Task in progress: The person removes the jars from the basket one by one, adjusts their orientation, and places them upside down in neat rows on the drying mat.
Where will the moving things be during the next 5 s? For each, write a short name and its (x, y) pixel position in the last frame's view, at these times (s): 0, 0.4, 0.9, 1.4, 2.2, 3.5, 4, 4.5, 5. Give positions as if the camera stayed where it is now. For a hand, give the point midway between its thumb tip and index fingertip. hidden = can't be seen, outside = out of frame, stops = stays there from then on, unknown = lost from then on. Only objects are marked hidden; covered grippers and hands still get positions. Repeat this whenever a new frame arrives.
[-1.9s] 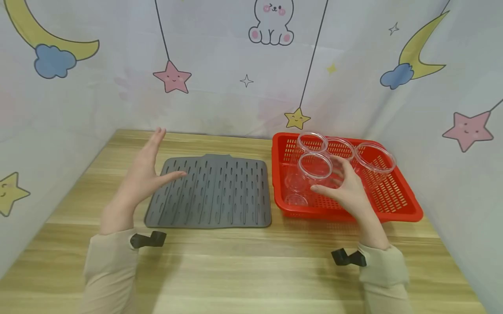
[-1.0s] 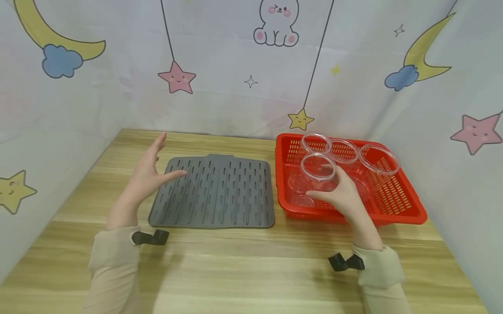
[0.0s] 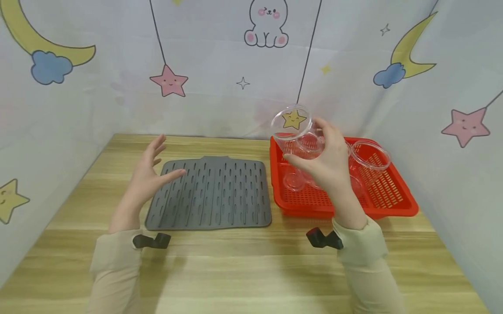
tall clear plastic jar: (301, 147) (259, 132) (236, 146) (227, 163) (218, 162) (209, 149) (201, 146) (193, 143) (183, 148)
left hand: (172, 152) (171, 152) (176, 154) (185, 158) (184, 160) (173, 153) (165, 155) (151, 156) (154, 168)
right hand: (293, 137) (248, 129) (217, 145) (207, 161) (215, 153) (234, 142) (223, 134) (199, 130) (184, 136)

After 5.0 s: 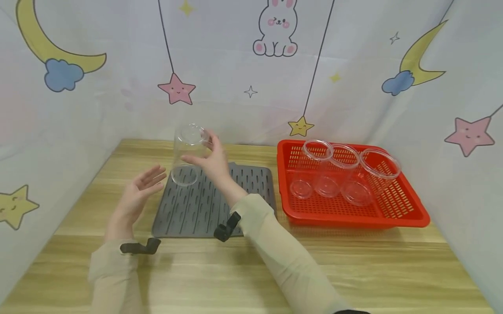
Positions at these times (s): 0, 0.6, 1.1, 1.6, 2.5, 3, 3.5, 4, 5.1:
tall clear plastic jar: (189, 154) (185, 160) (181, 160) stops
wide clear plastic jar: (369, 178) (369, 178) (369, 178) (369, 178) (369, 178) (369, 178) (369, 178) (370, 178) (389, 162)
right hand: (192, 142) (184, 147) (179, 145) (182, 145) (345, 129) (392, 157) (374, 168) (369, 168) (389, 153)

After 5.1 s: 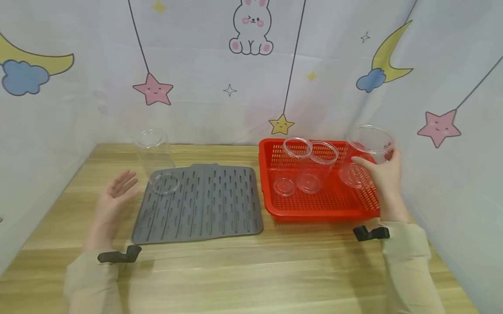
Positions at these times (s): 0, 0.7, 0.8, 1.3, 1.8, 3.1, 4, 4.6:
wide clear plastic jar: (364, 157) (336, 128) (325, 128) (289, 142) (255, 164) (238, 163) (236, 158) (232, 156)
left hand: (134, 177) (148, 159) (161, 158) (199, 158) (207, 159) (203, 161) (202, 160) (197, 161)
right hand: (365, 148) (328, 120) (315, 121) (266, 140) (231, 166) (238, 166) (261, 149) (253, 148)

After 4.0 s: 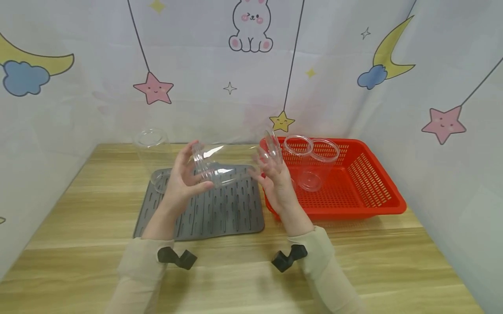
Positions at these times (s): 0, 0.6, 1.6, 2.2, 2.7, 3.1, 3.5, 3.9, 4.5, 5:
wide clear plastic jar: (237, 158) (234, 156) (212, 152) (206, 160) (205, 164) (203, 164) stops
left hand: (203, 160) (198, 161) (131, 160) (141, 175) (145, 180) stops
right hand: (262, 149) (254, 148) (217, 150) (207, 155) (206, 157) (205, 157) (204, 155) (203, 154) (214, 144) (260, 129)

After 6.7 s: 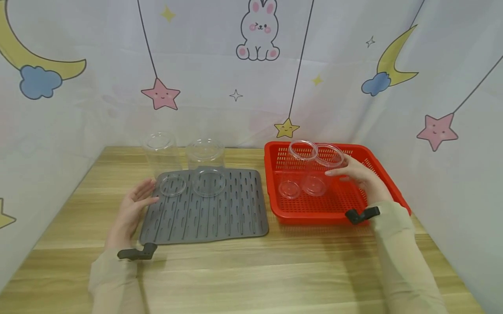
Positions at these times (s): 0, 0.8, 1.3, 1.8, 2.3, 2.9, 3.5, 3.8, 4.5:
medium clear plastic jar: (321, 170) (323, 170) (337, 159) (345, 138) (321, 123) (280, 143) (260, 164) (254, 168) (247, 170)
left hand: (153, 186) (151, 186) (139, 174) (117, 157) (153, 150) (190, 156) (209, 163) (216, 167) (220, 170)
right hand: (325, 161) (321, 161) (334, 145) (338, 125) (307, 118) (259, 140) (235, 167) (231, 172) (226, 175)

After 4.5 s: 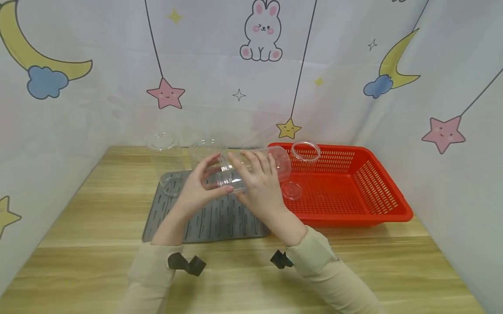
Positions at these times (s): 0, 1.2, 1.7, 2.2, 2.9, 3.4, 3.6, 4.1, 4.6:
medium clear plastic jar: (249, 168) (237, 156) (241, 159) (244, 161) (247, 161) (257, 159) (259, 157) (255, 156) (248, 159)
left hand: (222, 169) (205, 162) (210, 164) (213, 165) (212, 166) (178, 158) (159, 156) (144, 162) (147, 171)
right hand: (229, 173) (276, 150) (269, 153) (263, 154) (265, 152) (273, 145) (270, 144) (258, 150) (247, 152)

